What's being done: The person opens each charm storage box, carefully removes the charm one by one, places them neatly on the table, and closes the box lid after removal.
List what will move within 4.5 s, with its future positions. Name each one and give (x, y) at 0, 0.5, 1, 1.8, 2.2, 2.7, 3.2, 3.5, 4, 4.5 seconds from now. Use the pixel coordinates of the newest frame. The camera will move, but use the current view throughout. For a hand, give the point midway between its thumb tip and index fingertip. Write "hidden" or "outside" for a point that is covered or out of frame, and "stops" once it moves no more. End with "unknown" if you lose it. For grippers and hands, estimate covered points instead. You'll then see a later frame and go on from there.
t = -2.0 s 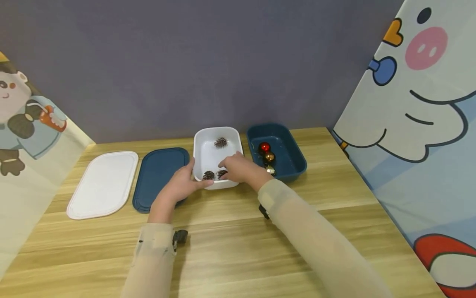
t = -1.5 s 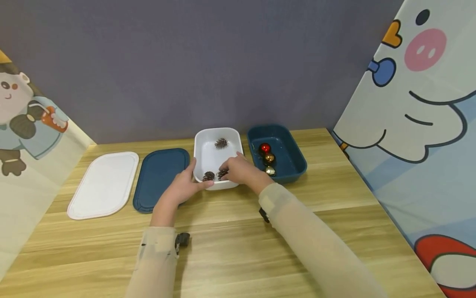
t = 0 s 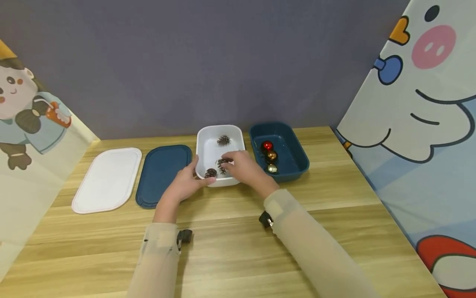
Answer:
brown pine cone charm: (222, 166) (226, 171) (235, 182) (230, 211) (230, 210) (228, 209) (227, 210) (227, 205) stops
right hand: (222, 162) (226, 166) (236, 179) (229, 209) (226, 210) (225, 213) (225, 213) (225, 208) (224, 203) (224, 182)

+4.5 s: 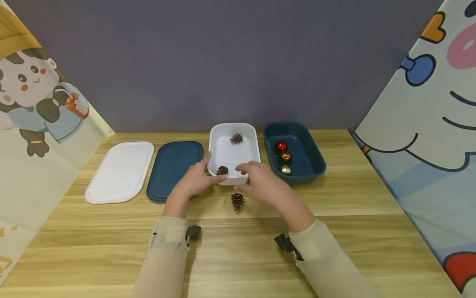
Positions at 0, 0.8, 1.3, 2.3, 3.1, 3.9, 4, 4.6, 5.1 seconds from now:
brown pine cone charm: (222, 171) (222, 171) (222, 170) (224, 165) (244, 157) (266, 192) (267, 194) (266, 201) (266, 199)
right hand: (236, 181) (222, 166) (223, 171) (226, 163) (246, 153) (269, 188) (270, 191) (270, 197) (267, 197)

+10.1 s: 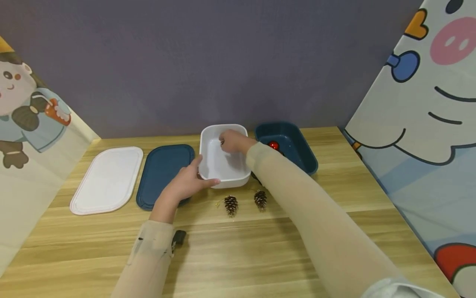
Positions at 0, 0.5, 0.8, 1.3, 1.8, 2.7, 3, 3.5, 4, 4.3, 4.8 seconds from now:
brown pine cone charm: (222, 144) (223, 151) (221, 152) (220, 151) (219, 148) (219, 149) (243, 158) (281, 167) (296, 182) (296, 189) (296, 194)
right hand: (223, 143) (222, 150) (222, 154) (220, 155) (217, 152) (218, 150) (243, 160) (284, 171) (297, 185) (298, 192) (297, 198)

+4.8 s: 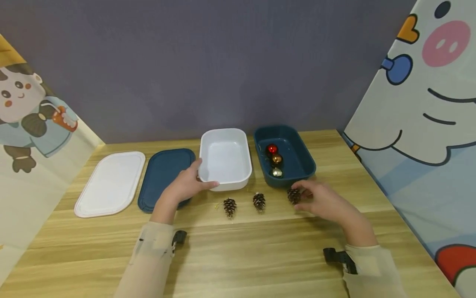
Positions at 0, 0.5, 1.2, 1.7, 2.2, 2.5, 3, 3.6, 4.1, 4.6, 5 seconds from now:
right hand: (295, 199) (293, 202) (291, 200) (292, 199) (293, 199) (294, 200) (292, 200) (320, 180) (304, 159) (305, 159) unknown

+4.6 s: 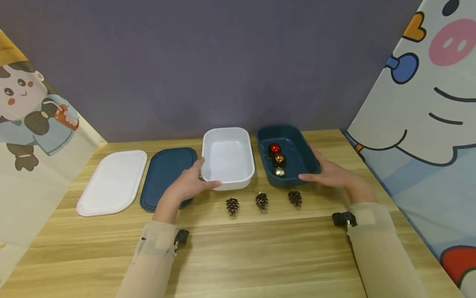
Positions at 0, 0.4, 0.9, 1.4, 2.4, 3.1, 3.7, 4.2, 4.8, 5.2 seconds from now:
shiny gold ball charm: (280, 172) (280, 172) (280, 172) (280, 172) (282, 171) (282, 161) (284, 149) (276, 155) (254, 169) (238, 190)
left hand: (212, 169) (212, 169) (213, 169) (261, 161) (287, 175) (288, 162) (287, 149) (282, 155) (258, 170) (242, 195)

